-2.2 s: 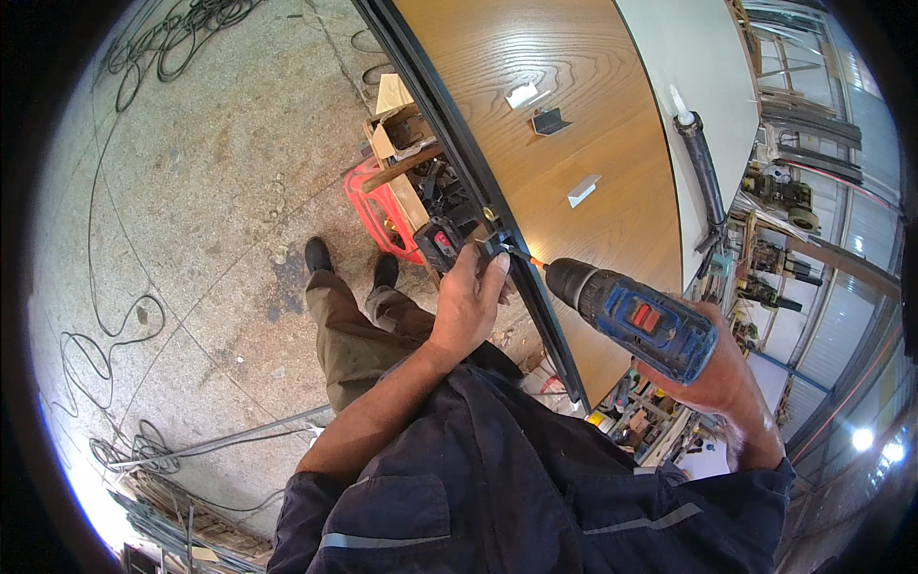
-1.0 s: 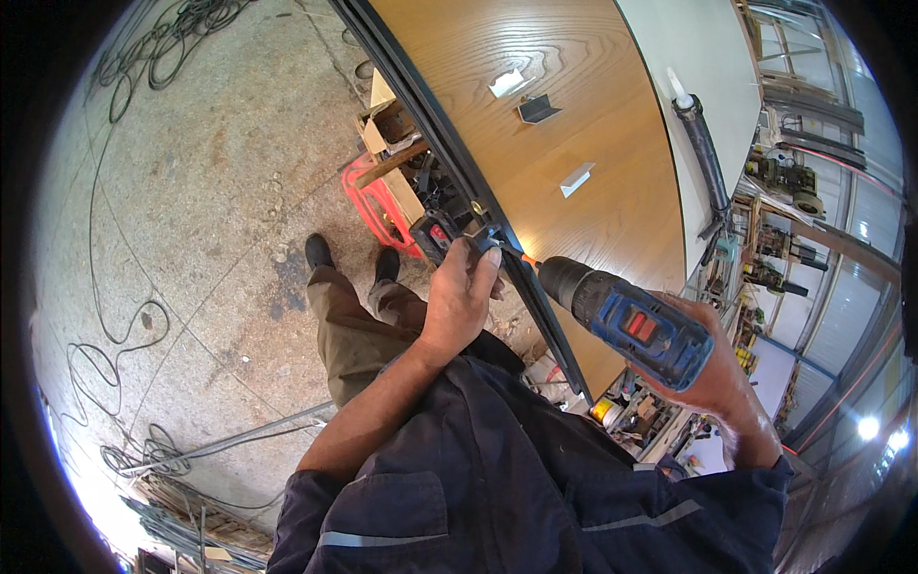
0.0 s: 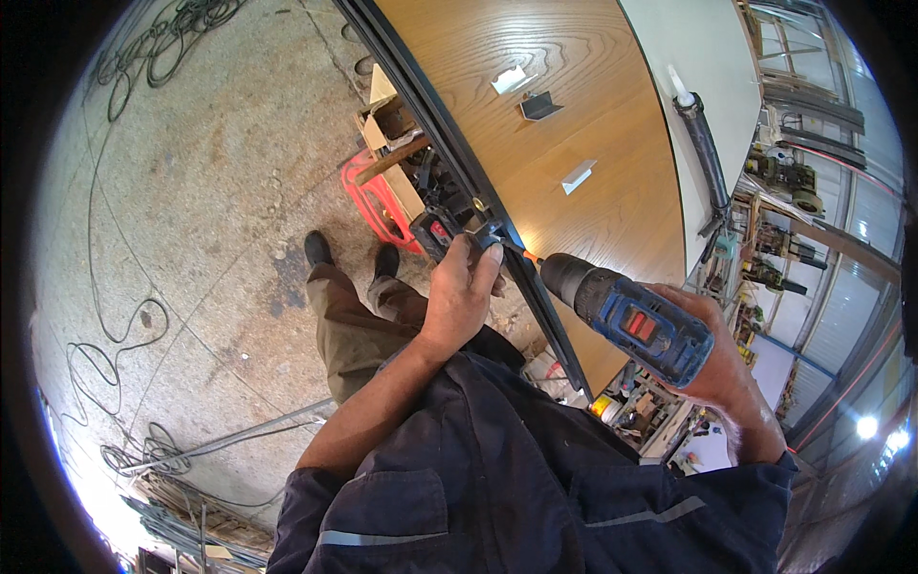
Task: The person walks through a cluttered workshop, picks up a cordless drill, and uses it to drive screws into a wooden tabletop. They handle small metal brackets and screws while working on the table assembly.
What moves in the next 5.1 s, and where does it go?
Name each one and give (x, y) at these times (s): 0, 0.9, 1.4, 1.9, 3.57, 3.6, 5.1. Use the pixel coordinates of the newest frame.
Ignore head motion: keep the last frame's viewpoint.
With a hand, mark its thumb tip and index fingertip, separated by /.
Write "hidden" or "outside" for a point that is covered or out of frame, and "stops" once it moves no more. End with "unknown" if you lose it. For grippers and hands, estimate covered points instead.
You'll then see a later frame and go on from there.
blue cordless drill: (628, 317) (624, 338) (620, 320) (633, 307) stops
right hand: (625, 363)/(621, 290) (630, 384)/(631, 308) (628, 363)/(629, 285) (629, 359)/(628, 286) (630, 362)/(635, 290) (628, 363)/(634, 289) (637, 351)/(640, 291)

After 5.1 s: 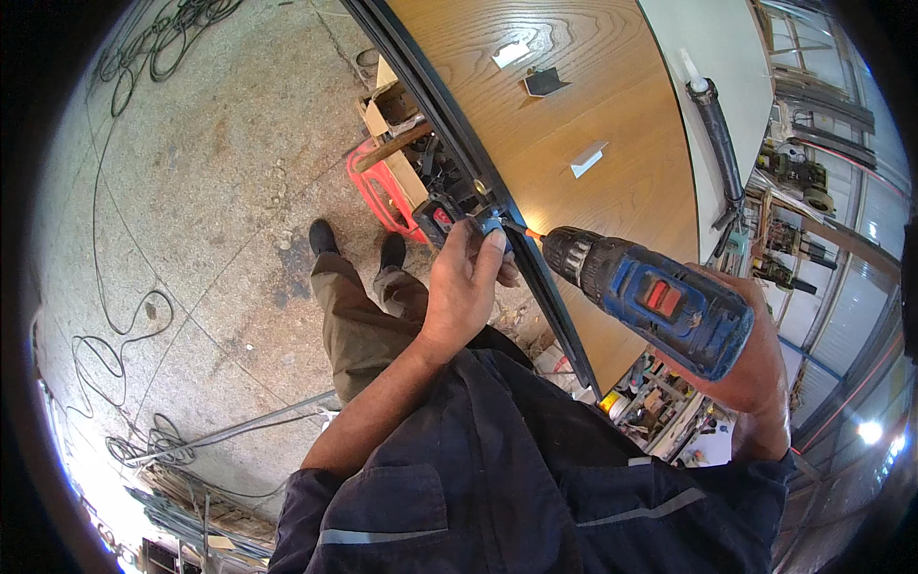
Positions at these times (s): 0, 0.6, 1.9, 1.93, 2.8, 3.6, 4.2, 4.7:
blue cordless drill: (650, 296) (648, 297) (645, 298) (644, 298) (640, 309) (641, 329) (640, 313) (647, 294)
right hand: (651, 350)/(655, 283) (647, 359)/(651, 279) (646, 366)/(643, 275) (644, 367)/(642, 275) (641, 365)/(638, 279) (647, 376)/(647, 292) (645, 362)/(645, 274) (655, 343)/(644, 263)

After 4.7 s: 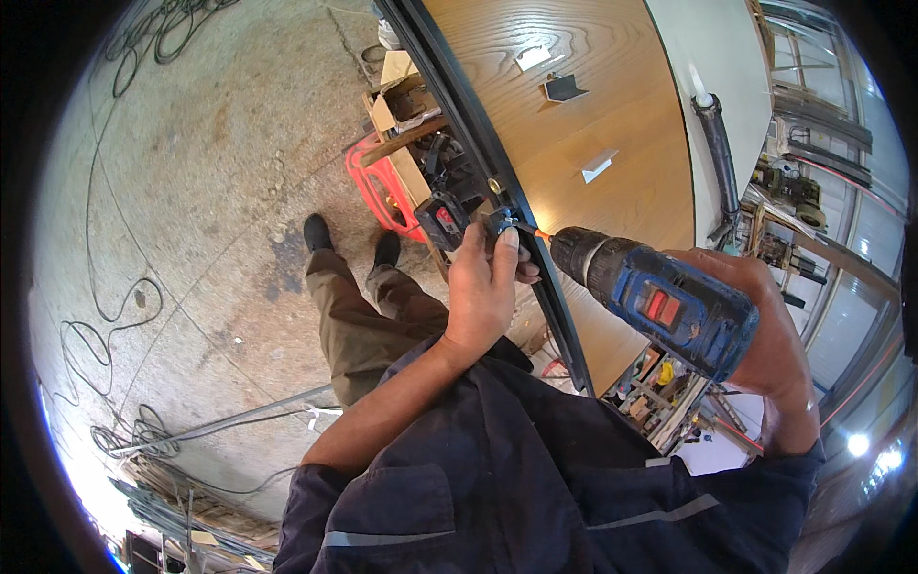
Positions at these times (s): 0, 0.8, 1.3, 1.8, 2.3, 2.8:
blue cordless drill: (656, 297) (654, 298) (646, 307) (650, 326) (640, 340) (640, 336)
small black metal bracket: (501, 227) (500, 227) (500, 240) (487, 261) (479, 263) (486, 249)
left hand: (511, 235)/(513, 239) (515, 234)/(513, 241) (514, 251)/(511, 252) (500, 272)/(491, 270) (488, 274)/(479, 265) (488, 264)/(469, 230)
right hand: (662, 343)/(654, 267) (660, 341)/(652, 265) (651, 352)/(645, 279) (630, 373)/(639, 328) (623, 386)/(632, 348) (627, 391)/(636, 336)

